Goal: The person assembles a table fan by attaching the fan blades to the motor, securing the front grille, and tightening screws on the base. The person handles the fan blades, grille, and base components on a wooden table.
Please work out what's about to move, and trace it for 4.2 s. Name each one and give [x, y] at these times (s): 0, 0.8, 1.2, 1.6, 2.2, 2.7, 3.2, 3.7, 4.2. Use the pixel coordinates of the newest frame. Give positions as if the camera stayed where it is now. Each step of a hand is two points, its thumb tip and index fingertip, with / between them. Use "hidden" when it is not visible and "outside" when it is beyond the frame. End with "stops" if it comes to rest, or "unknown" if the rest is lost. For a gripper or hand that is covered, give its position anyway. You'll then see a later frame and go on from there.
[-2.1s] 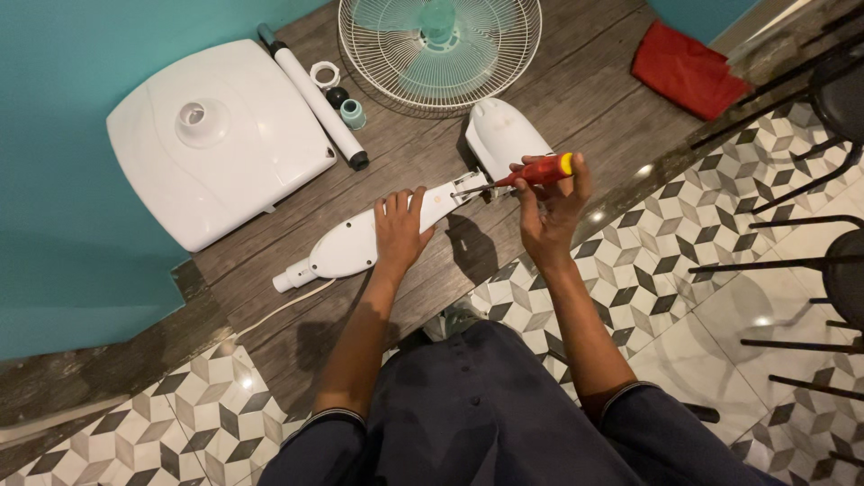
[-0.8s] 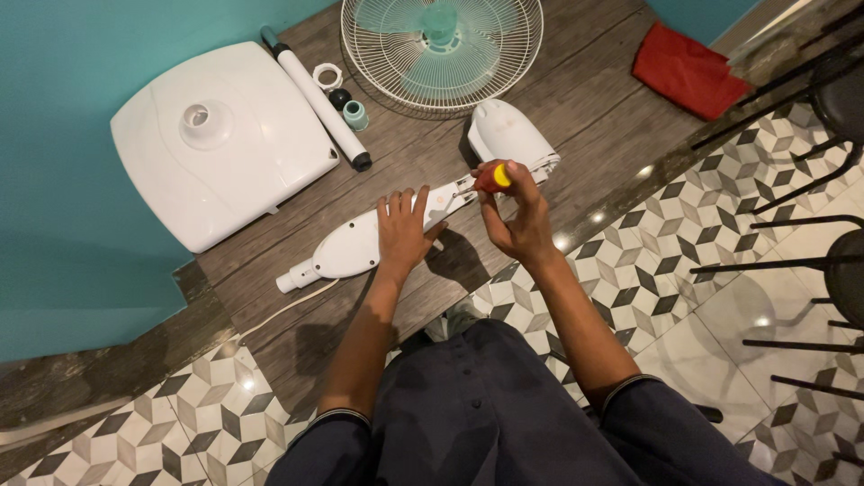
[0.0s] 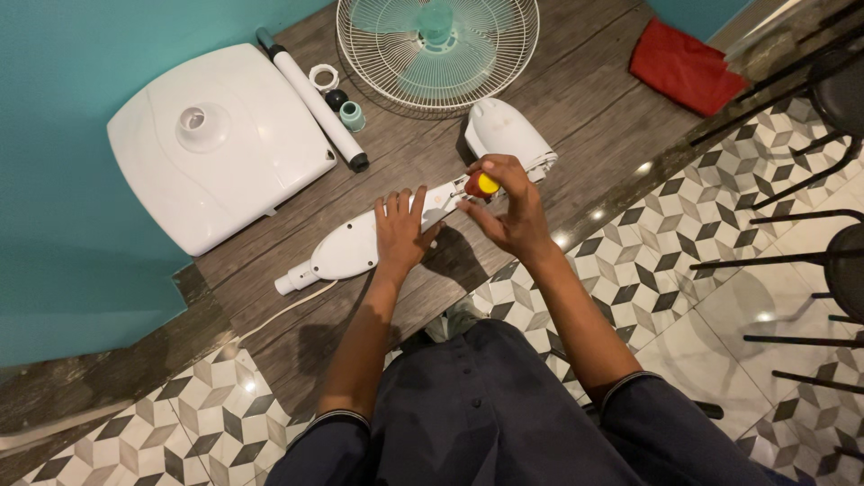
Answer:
red screwdriver with yellow cap: [478, 186] [492, 172] [480, 189] [480, 183] [485, 210] [492, 205] [489, 191] [486, 191] [494, 184]
right hand: [464, 198]/[483, 166] [477, 180]/[502, 146] [472, 185]/[474, 179] [496, 185]/[487, 177] [496, 198]/[491, 211] [527, 198]/[503, 197] [483, 192]/[499, 173] [482, 194]/[497, 173] [494, 195]/[515, 167]

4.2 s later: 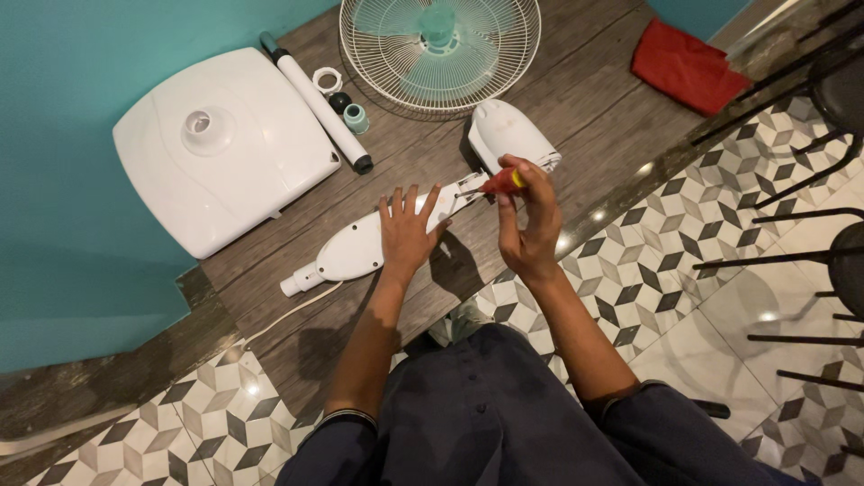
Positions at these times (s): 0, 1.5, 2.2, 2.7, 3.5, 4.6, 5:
red screwdriver with yellow cap: [498, 184] [506, 180] [511, 174] [508, 177] [513, 171] stops
right hand: [498, 194]/[519, 166] [491, 189]/[534, 160] [498, 184]/[540, 154] [492, 186]/[536, 157] [501, 183]/[547, 154] [499, 180]/[542, 151] [498, 182]/[541, 150]

